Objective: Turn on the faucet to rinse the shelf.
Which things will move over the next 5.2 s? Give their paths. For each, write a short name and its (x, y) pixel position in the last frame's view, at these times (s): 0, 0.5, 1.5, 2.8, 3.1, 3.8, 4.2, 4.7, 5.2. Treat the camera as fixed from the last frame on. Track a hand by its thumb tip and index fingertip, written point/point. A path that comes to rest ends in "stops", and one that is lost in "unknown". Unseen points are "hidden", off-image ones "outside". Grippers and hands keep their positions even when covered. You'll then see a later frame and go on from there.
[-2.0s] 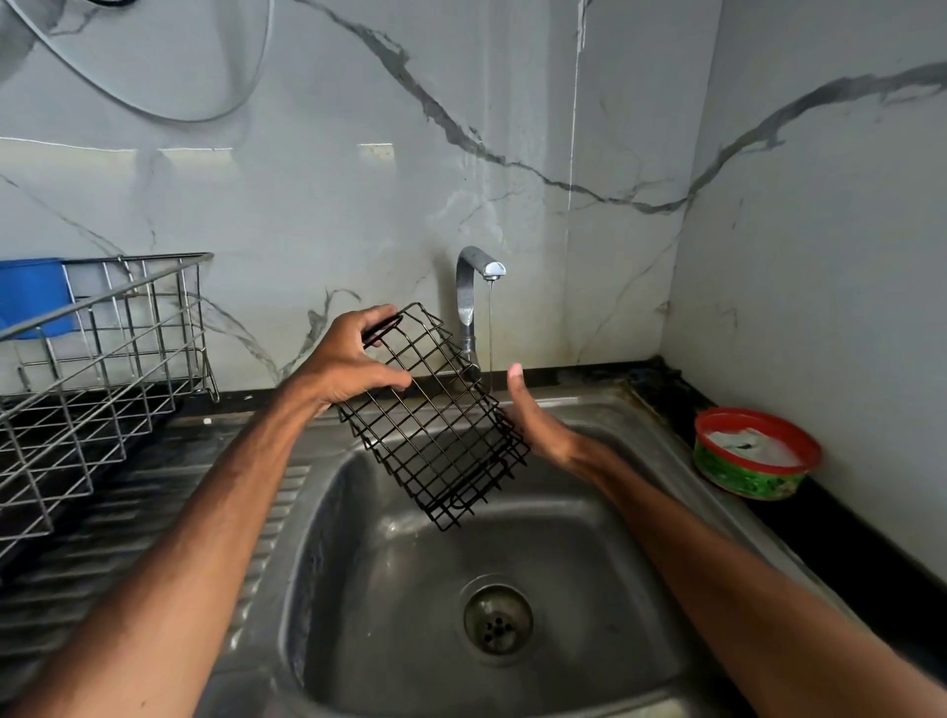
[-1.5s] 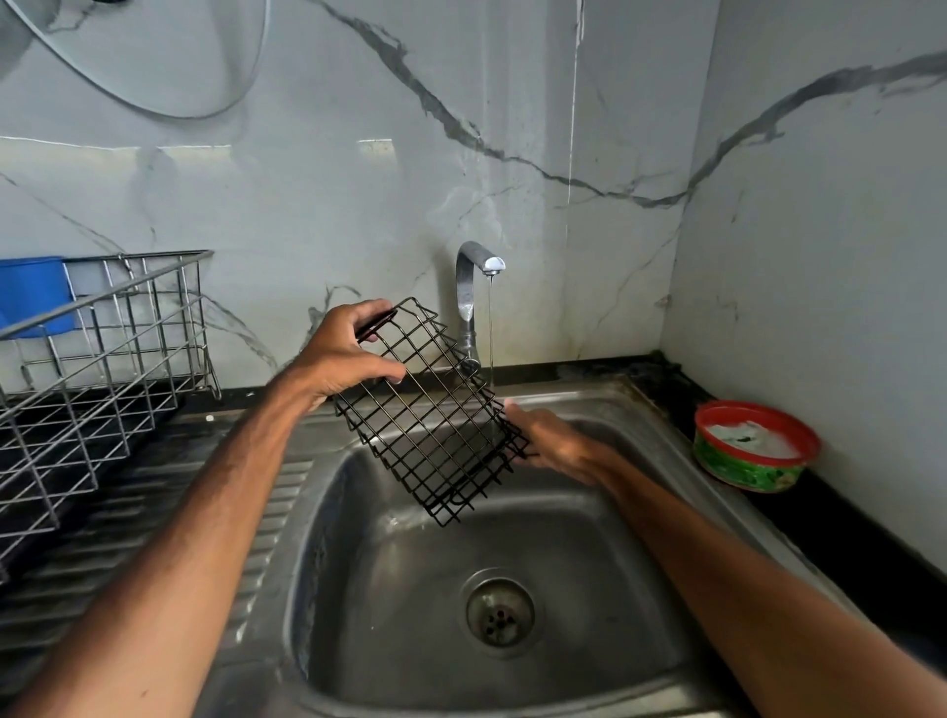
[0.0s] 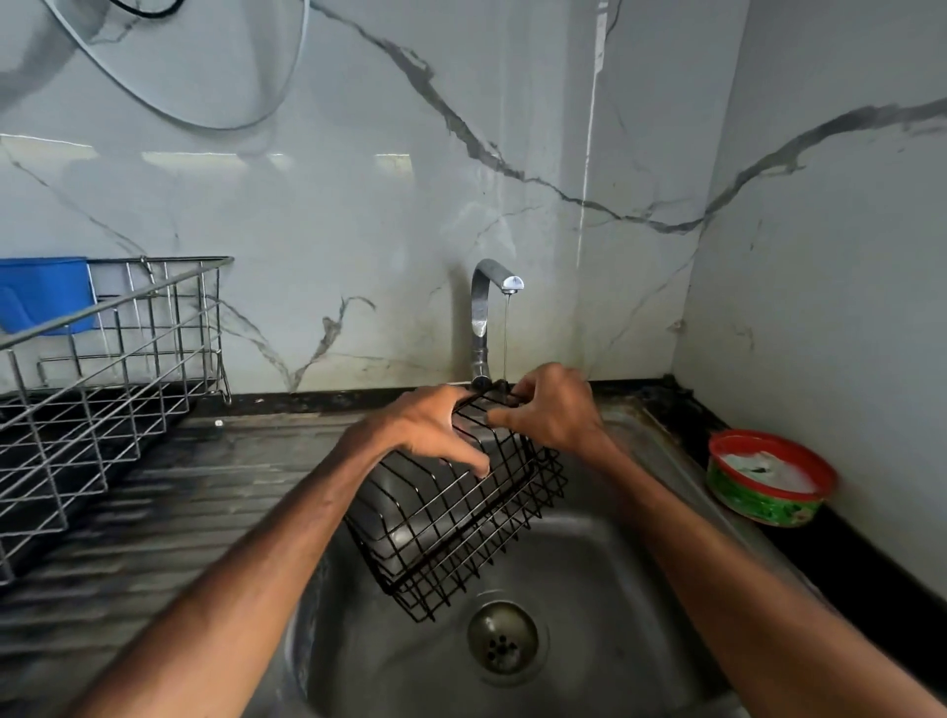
black wire shelf basket: (453, 502) (432, 492) (450, 470) (512, 481) stops
left hand: (491, 468)/(471, 396) (455, 446)/(446, 398) (465, 455)/(448, 383) (484, 429)/(465, 384) (465, 432)/(466, 391) (464, 439)/(466, 394) (506, 448)/(469, 398) (488, 449)/(456, 388) (492, 462)/(460, 395)
right hand: (488, 414)/(514, 411) (533, 381)/(517, 399) (497, 402)/(506, 393) (465, 398)/(468, 404) (447, 436)/(461, 391) (443, 415)/(480, 398) (445, 383)/(445, 393) (486, 417)/(505, 395) (475, 401)/(475, 391)

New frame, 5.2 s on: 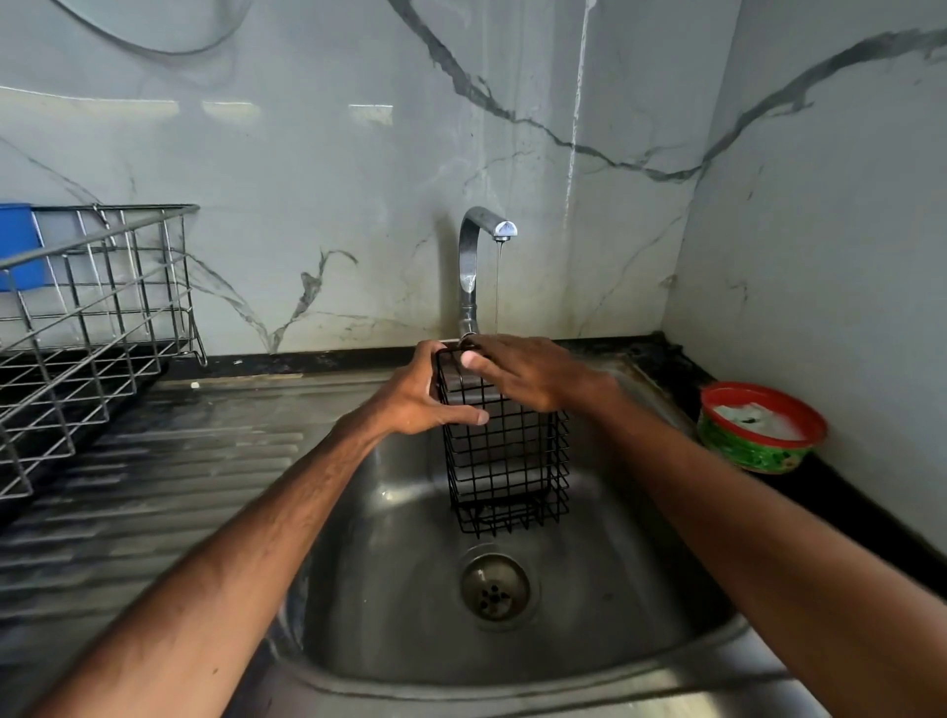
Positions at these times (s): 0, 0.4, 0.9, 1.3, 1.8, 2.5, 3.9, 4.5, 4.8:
black wire shelf basket: (505, 443) (503, 439) (470, 436) (455, 429) (446, 431) (462, 438) (475, 474) (532, 466) (520, 438)
left hand: (484, 418)/(449, 352) (482, 420)/(441, 350) (470, 427)/(431, 342) (458, 424)/(412, 349) (433, 427)/(395, 348) (471, 418)/(429, 349) (450, 448)/(425, 455) (471, 450)/(434, 439) (480, 415)/(483, 450)
right hand: (466, 355)/(465, 347) (514, 349)/(556, 337) (472, 347)/(510, 341) (474, 329)/(469, 336) (459, 338)/(470, 331) (502, 376)/(500, 401) (528, 416)/(520, 426) (560, 399)/(555, 398) (584, 373)/(577, 369)

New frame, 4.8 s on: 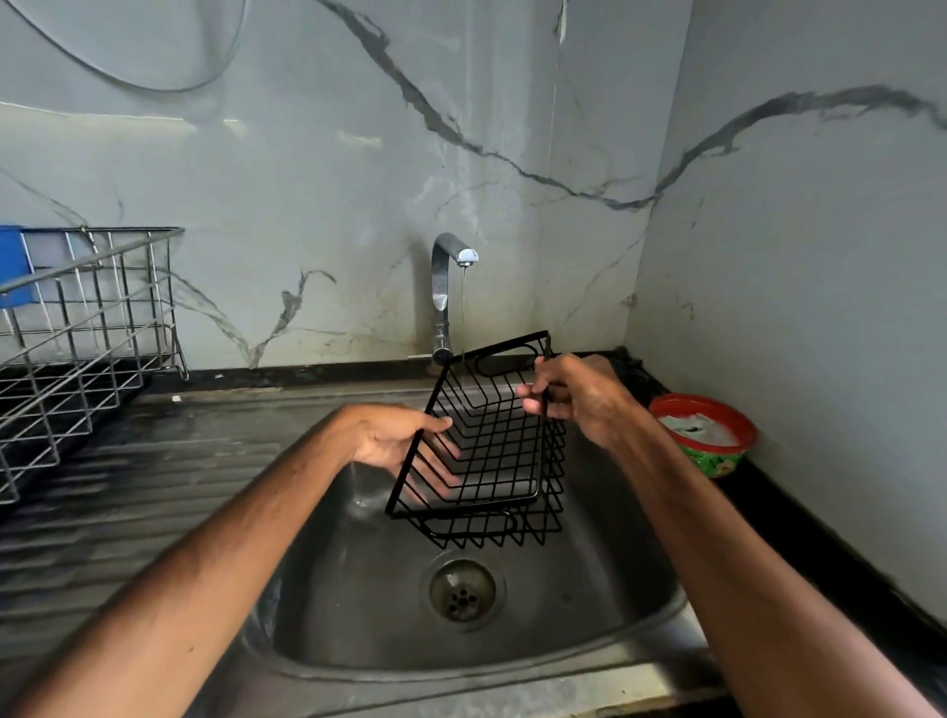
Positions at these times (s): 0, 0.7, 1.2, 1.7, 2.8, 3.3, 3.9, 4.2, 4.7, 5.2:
black wire shelf basket: (484, 447) (459, 458) (446, 491) (420, 402) (404, 383) (420, 383) (419, 383) (423, 376) (420, 386) (433, 432)
left hand: (448, 426)/(452, 459) (431, 406)/(422, 432) (438, 419)/(415, 456) (342, 319)/(374, 389) (437, 385)/(337, 379) (431, 419)/(358, 362) (423, 426)/(371, 362) (429, 420)/(372, 358) (421, 430)/(371, 368) (408, 414)/(386, 389)
right hand: (540, 386)/(533, 383) (538, 396)/(553, 412) (526, 423)/(523, 452) (521, 403)/(504, 430) (493, 422)/(494, 414) (497, 474)/(459, 420) (474, 508)/(424, 447) (505, 462)/(470, 401) (480, 507)/(438, 465) (478, 478)/(460, 465)

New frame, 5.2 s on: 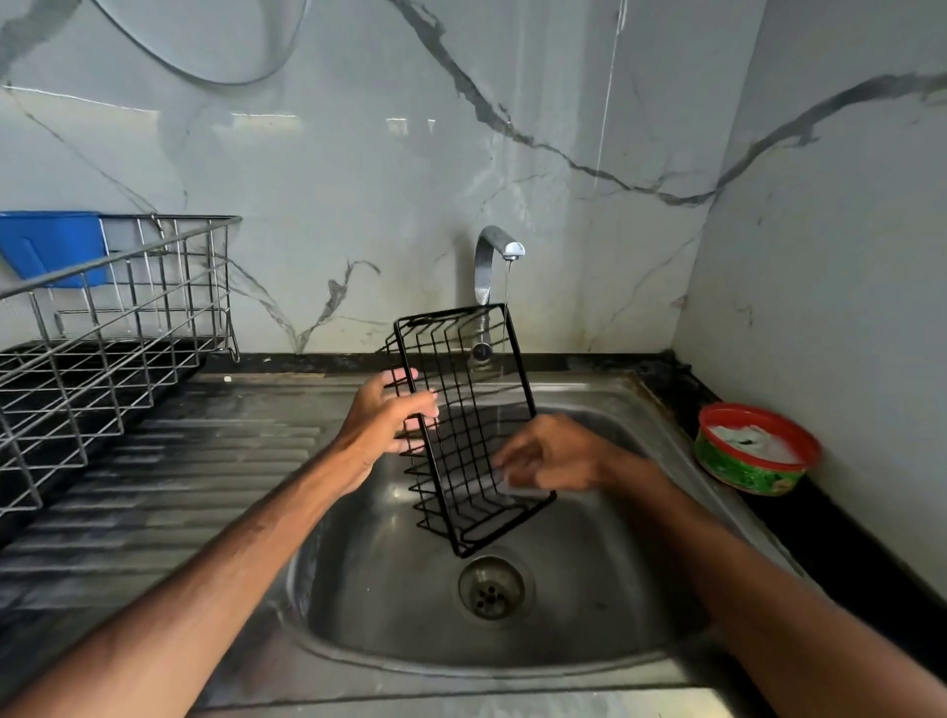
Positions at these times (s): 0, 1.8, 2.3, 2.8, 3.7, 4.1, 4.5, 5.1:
black wire shelf basket: (469, 426) (491, 469) (500, 471) (507, 486) (456, 468) (445, 458) (444, 448) (449, 435)
right hand: (512, 476)/(494, 462) (499, 391)/(505, 435) (479, 375)/(478, 443) (477, 377)/(466, 451) (493, 440)/(486, 415) (498, 468)/(478, 439) (488, 486)/(479, 439) (487, 457)/(480, 406)

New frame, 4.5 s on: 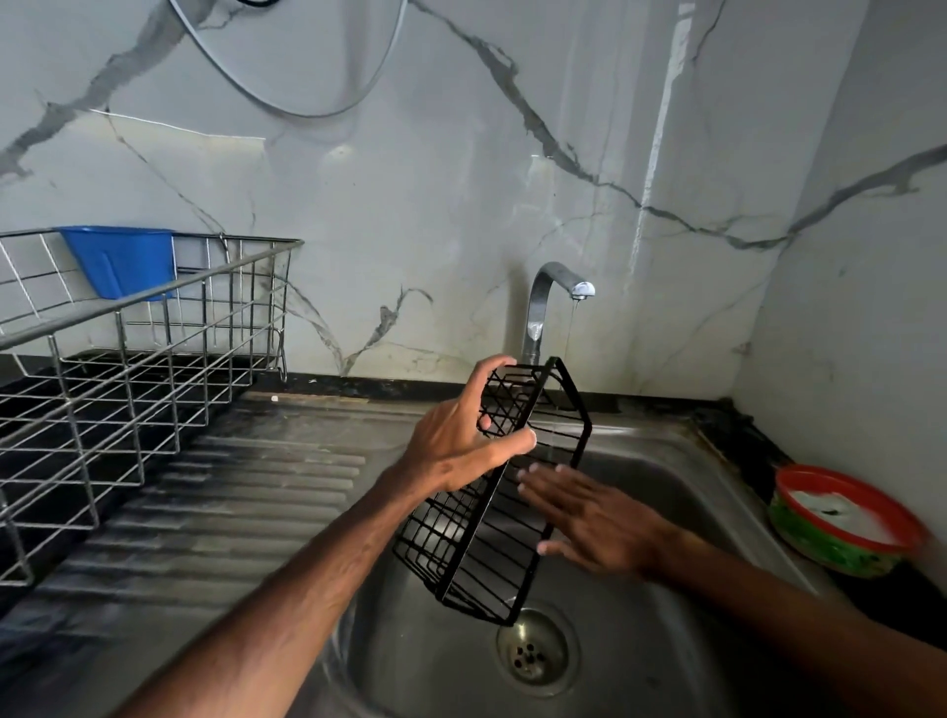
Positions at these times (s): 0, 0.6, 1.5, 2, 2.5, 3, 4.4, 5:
black wire shelf basket: (496, 491) (502, 478) (500, 461) (506, 464) (544, 475) (563, 499) (589, 485) (597, 457)
left hand: (530, 433)/(507, 354) (522, 431)/(493, 345) (497, 414)/(460, 349) (494, 421)/(459, 354) (498, 426)/(463, 378) (528, 420)/(503, 392) (559, 463)/(565, 401) (547, 484)/(563, 418)
right hand: (538, 535)/(528, 482) (538, 504)/(531, 447) (533, 523)/(522, 467) (561, 529)/(537, 485) (588, 467)/(613, 424) (606, 483)/(584, 476) (646, 418)/(621, 456) (647, 408)/(630, 444)

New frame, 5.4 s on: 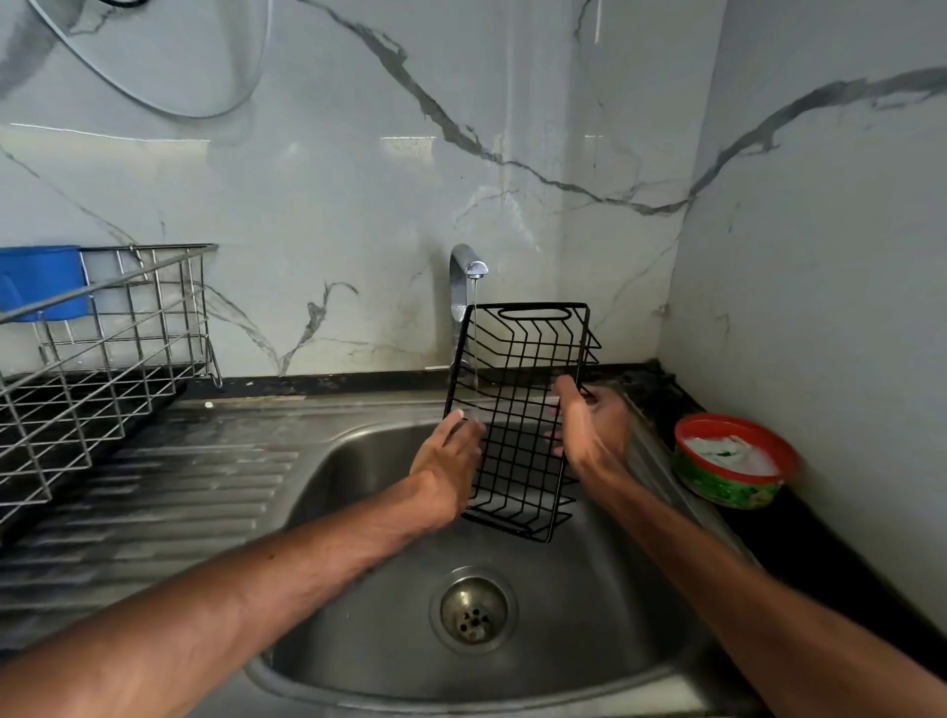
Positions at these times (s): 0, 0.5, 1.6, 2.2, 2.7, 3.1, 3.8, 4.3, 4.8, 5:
black wire shelf basket: (519, 419) (523, 412) (491, 455) (499, 452) (496, 450) (489, 439) (492, 448) (477, 437) (472, 467) (460, 487)
left hand: (452, 493)/(479, 441) (464, 521)/(480, 509) (448, 434)/(467, 458) (450, 452)/(469, 458) (454, 455)/(462, 469) (445, 449)/(461, 450) (443, 463)/(451, 442) (432, 456)/(444, 442) (446, 472)/(430, 440) (463, 498)/(440, 451)
right hand: (555, 375)/(565, 398) (561, 375)/(582, 380) (534, 388)/(519, 440) (449, 467)/(468, 412) (439, 458)/(443, 404) (455, 433)/(479, 386) (518, 367)/(462, 400) (482, 388)/(445, 432) (473, 463)/(475, 476) (494, 455)/(490, 457)

